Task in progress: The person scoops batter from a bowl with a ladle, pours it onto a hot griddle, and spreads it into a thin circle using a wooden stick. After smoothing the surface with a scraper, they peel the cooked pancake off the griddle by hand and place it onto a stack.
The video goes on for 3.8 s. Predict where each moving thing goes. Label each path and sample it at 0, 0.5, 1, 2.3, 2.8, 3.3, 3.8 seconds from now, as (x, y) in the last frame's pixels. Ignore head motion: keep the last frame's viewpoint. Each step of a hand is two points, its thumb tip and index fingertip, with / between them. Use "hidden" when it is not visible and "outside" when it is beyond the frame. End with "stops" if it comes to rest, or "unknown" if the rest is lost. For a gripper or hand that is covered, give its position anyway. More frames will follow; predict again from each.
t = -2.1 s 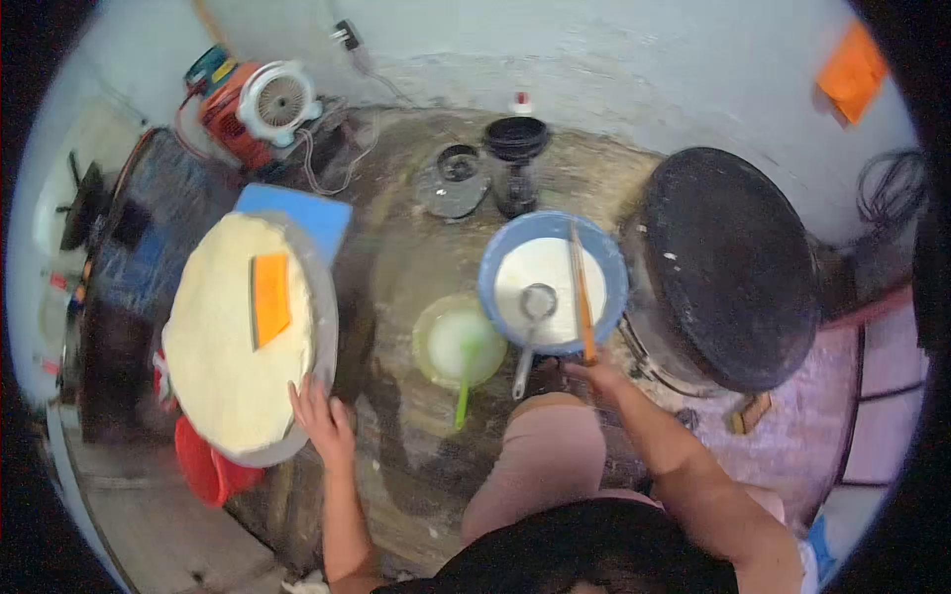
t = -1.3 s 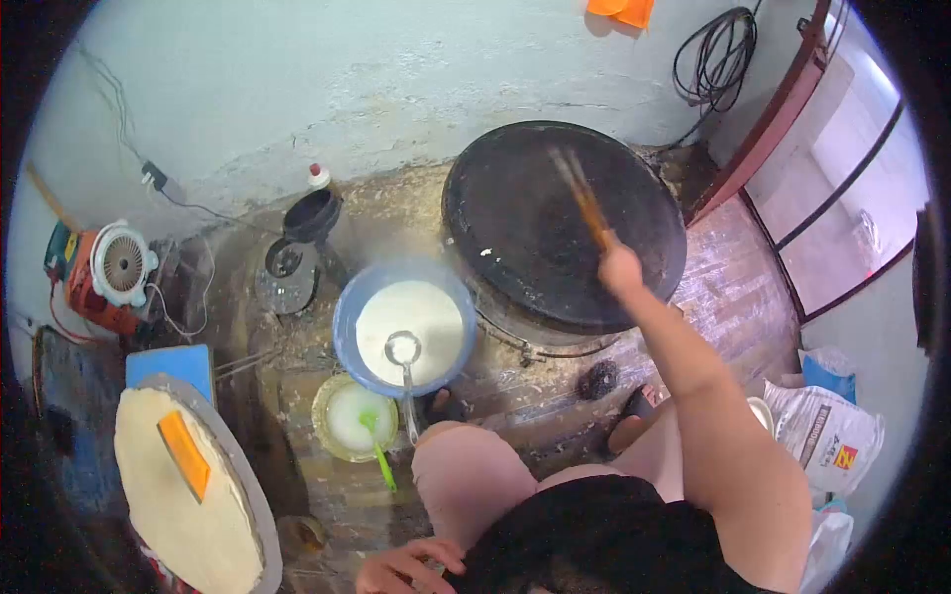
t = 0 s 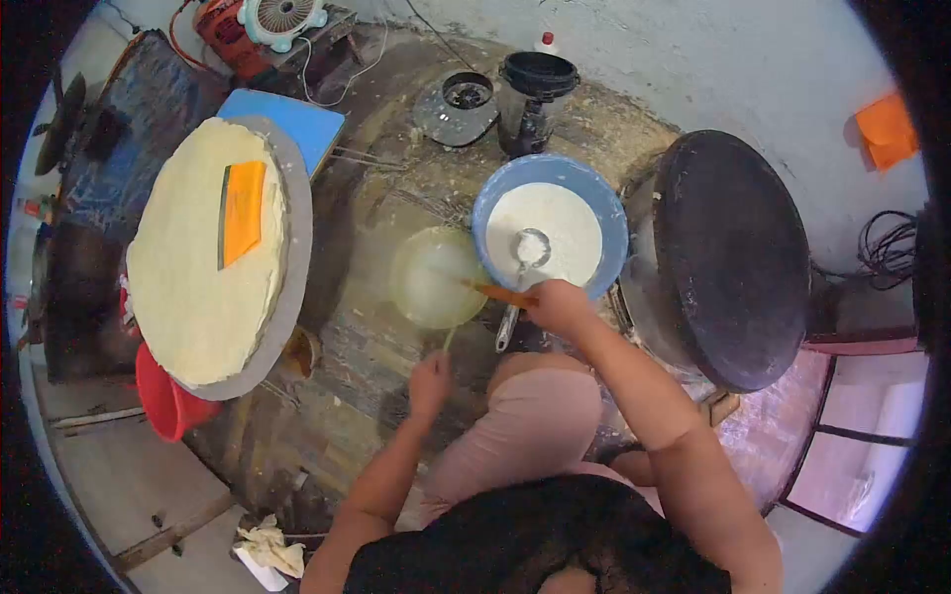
long wooden spreading stick: (490, 291) (503, 291) (495, 291) (671, 310) (692, 309) stops
metal ladle: (519, 285) (519, 285) (519, 285) (541, 268) (535, 260) (545, 228) (539, 255)
green plastic brush: (453, 324) (451, 306) (437, 305) (467, 293) stops
left hand: (448, 353)/(446, 354) (443, 342)/(443, 344) (442, 351)/(441, 356) (548, 285)/(549, 297) (529, 286)/(520, 286) (543, 264)/(531, 268) (532, 287)/(521, 290)
right hand: (545, 312)/(540, 304) (546, 311)/(538, 304) (542, 312)/(534, 309) (705, 404)/(704, 382) (715, 406)/(717, 382) stops

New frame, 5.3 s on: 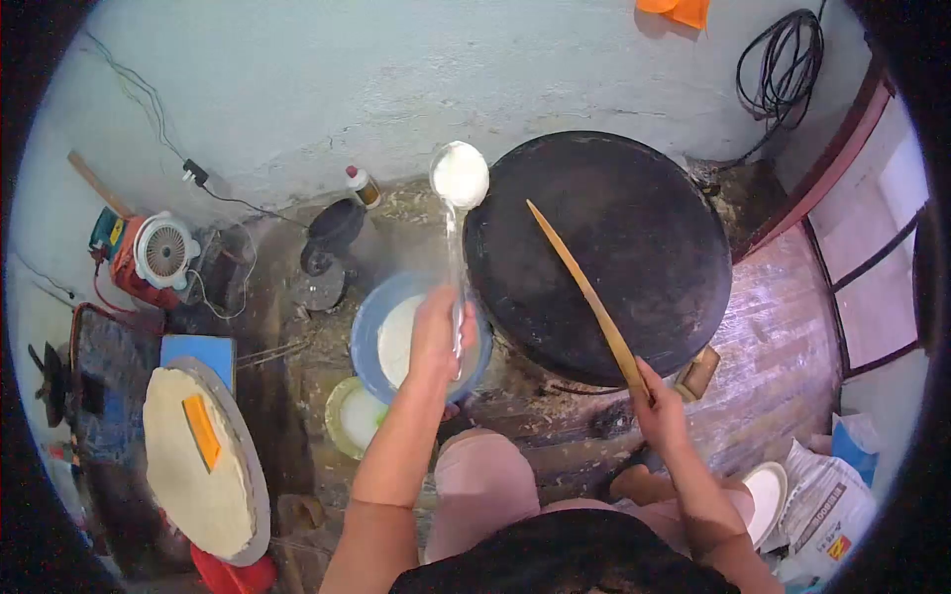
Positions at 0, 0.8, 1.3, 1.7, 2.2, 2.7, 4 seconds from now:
long wooden spreading stick: (591, 300) (566, 274) (566, 247) (554, 224) (555, 225) (574, 197) (585, 186)
metal ladle: (456, 249) (494, 241) (486, 180) (463, 216) (407, 362) stops
left hand: (455, 287)/(467, 289) (499, 274)/(504, 269) (476, 203)/(500, 191) (446, 265)/(476, 244) (401, 392)/(421, 377) (409, 398)/(421, 385) (410, 396)/(423, 385)
right hand: (637, 397)/(644, 365) (623, 336)/(618, 306) (619, 300)/(603, 266) (600, 284)/(591, 262) (596, 277)/(589, 256) (606, 249)/(600, 226) (615, 246)/(618, 219)

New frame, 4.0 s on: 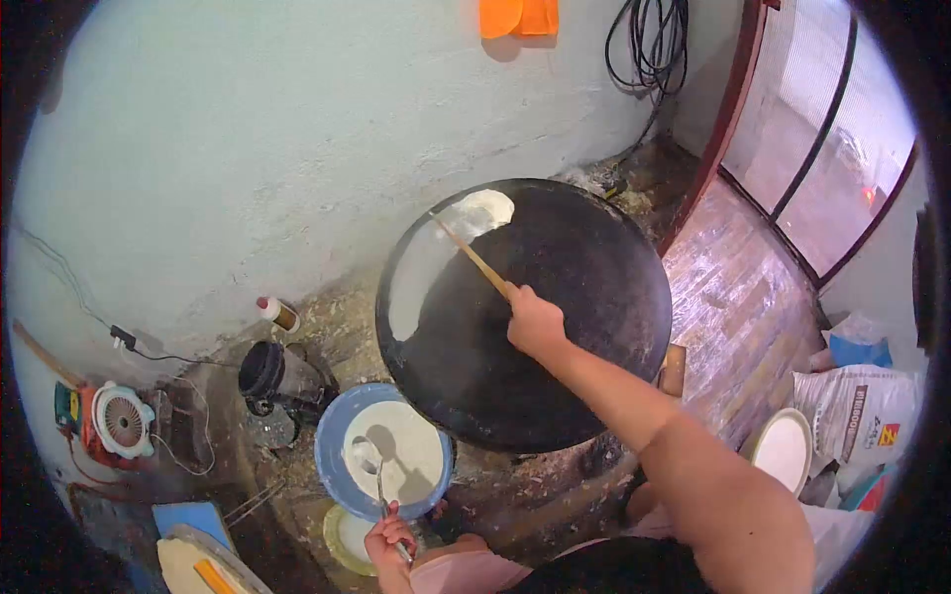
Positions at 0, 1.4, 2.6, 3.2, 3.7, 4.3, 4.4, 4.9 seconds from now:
long wooden spreading stick: (478, 261) (612, 228) (559, 268) (541, 291) (528, 318) (502, 358) (504, 352) (545, 339)
metal ladle: (380, 490) (354, 509) (382, 507) (379, 508) (379, 519) (377, 526) stops
left hand: (389, 519)/(397, 505) (359, 531)/(365, 527) (388, 534)/(404, 522) (387, 537)/(405, 526) (386, 542)/(401, 528) (383, 546)/(400, 535) stops
right hand: (530, 311)/(524, 282) (629, 263)/(625, 249) (597, 289)/(588, 281) (586, 315)/(577, 305) (587, 336)/(578, 328) (555, 369)/(543, 357) (563, 367)/(552, 355) (590, 383)/(580, 373)

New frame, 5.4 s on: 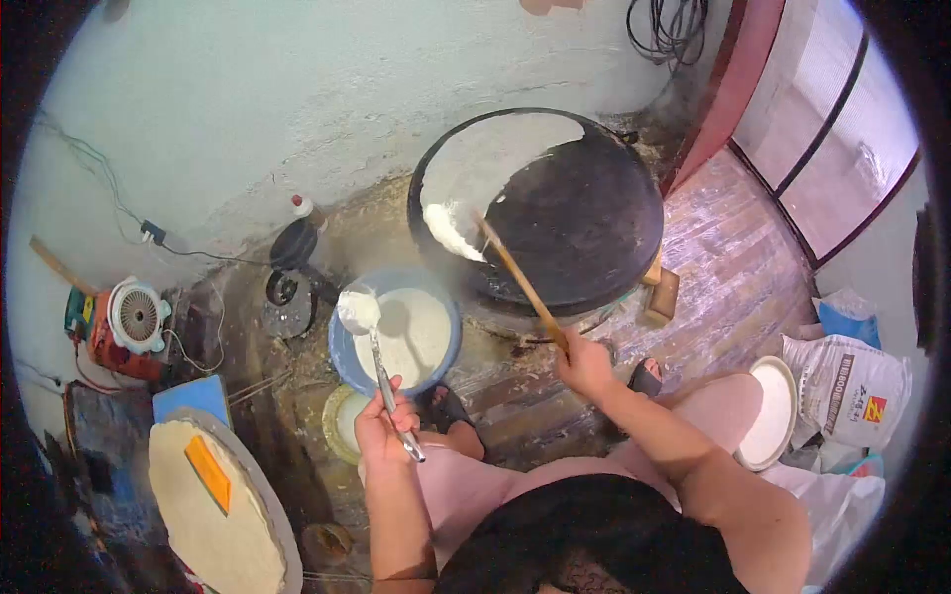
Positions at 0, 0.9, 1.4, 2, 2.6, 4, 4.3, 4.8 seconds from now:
long wooden spreading stick: (523, 282) (453, 270) (488, 292) (500, 297) (538, 297) (637, 253) (635, 286) (660, 253)
metal ladle: (380, 368) (364, 382) (366, 381) (376, 378) (386, 369) (413, 345) (415, 341) (423, 329)
left hand: (380, 390)/(398, 378) (368, 405)/(386, 393) (369, 403)/(387, 390) (375, 398)/(394, 387) (388, 389)/(405, 379) (408, 362)/(430, 354) (415, 353)/(431, 347) (420, 344)/(438, 336)
right hand: (564, 349)/(560, 321) (464, 338)/(472, 293) (489, 365)/(501, 318) (512, 359)/(518, 318) (557, 363)/(558, 324) (677, 311)/(667, 287) (678, 303)/(669, 281) (698, 269)/(685, 253)

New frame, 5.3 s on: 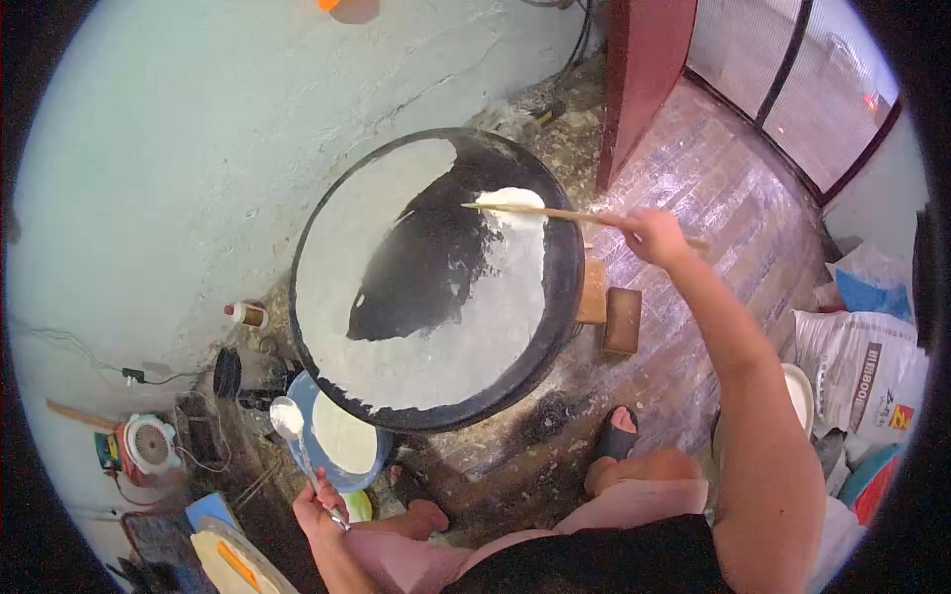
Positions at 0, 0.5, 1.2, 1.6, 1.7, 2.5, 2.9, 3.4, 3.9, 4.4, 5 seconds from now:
long wooden spreading stick: (580, 217) (534, 180) (505, 158) (489, 205) (508, 189) (439, 257) (432, 276) (402, 336) (391, 392) (433, 328) (440, 345)
metal ladle: (306, 463) (312, 456) (309, 453) (307, 461) (304, 463) (297, 483) (296, 483) (298, 488) stops
left hand: (311, 480)/(322, 472) (315, 473)/(327, 465) (311, 475)/(324, 465) (306, 482)/(322, 471) (308, 485)/(321, 476) (303, 500)/(315, 491) (303, 501)/(315, 492) (304, 504)/(315, 496) stops
right hand: (623, 234)/(597, 220) (576, 198)/(550, 182) (536, 185)/(522, 168) (536, 218)/(525, 212) (531, 219)/(521, 213) (478, 280)/(473, 271) (478, 304)/(476, 292) (453, 345)/(448, 334) (443, 416)/(421, 398) (489, 380)/(471, 355) (502, 384)/(488, 358)

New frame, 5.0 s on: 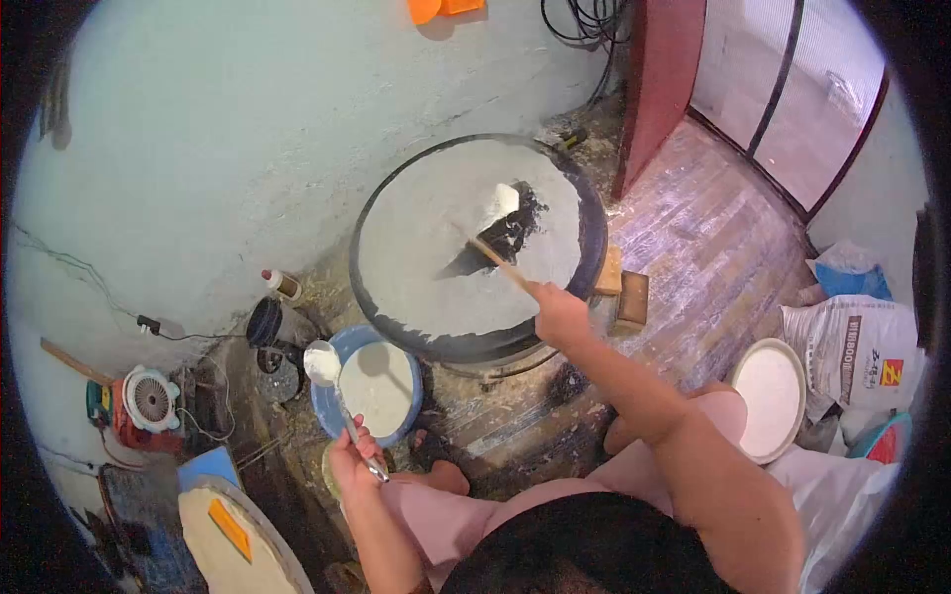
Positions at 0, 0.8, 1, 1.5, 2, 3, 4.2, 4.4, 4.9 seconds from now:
long wooden spreading stick: (508, 269) (563, 242) (571, 236) (519, 282) (528, 302) (551, 292) (556, 301) (585, 298) (519, 332)
metal ladle: (343, 410) (346, 408) (350, 408) (349, 412) (348, 417) (348, 416) (365, 405) (389, 403) (449, 372)
left hand: (348, 427)/(363, 419) (349, 426)/(365, 416) (350, 426)/(366, 417) (350, 429)/(365, 421) (350, 430)/(364, 424) (350, 431)/(366, 422) (366, 422)/(382, 415) (392, 424)/(406, 418) (451, 388)/(461, 397)
right hand: (554, 302)/(545, 280) (605, 255)/(596, 248) (596, 260)/(589, 251) (557, 301)/(549, 290) (555, 311)/(545, 300) (579, 332)/(569, 307) (606, 325)/(598, 313) (608, 337)/(600, 321) (561, 369)/(556, 351)

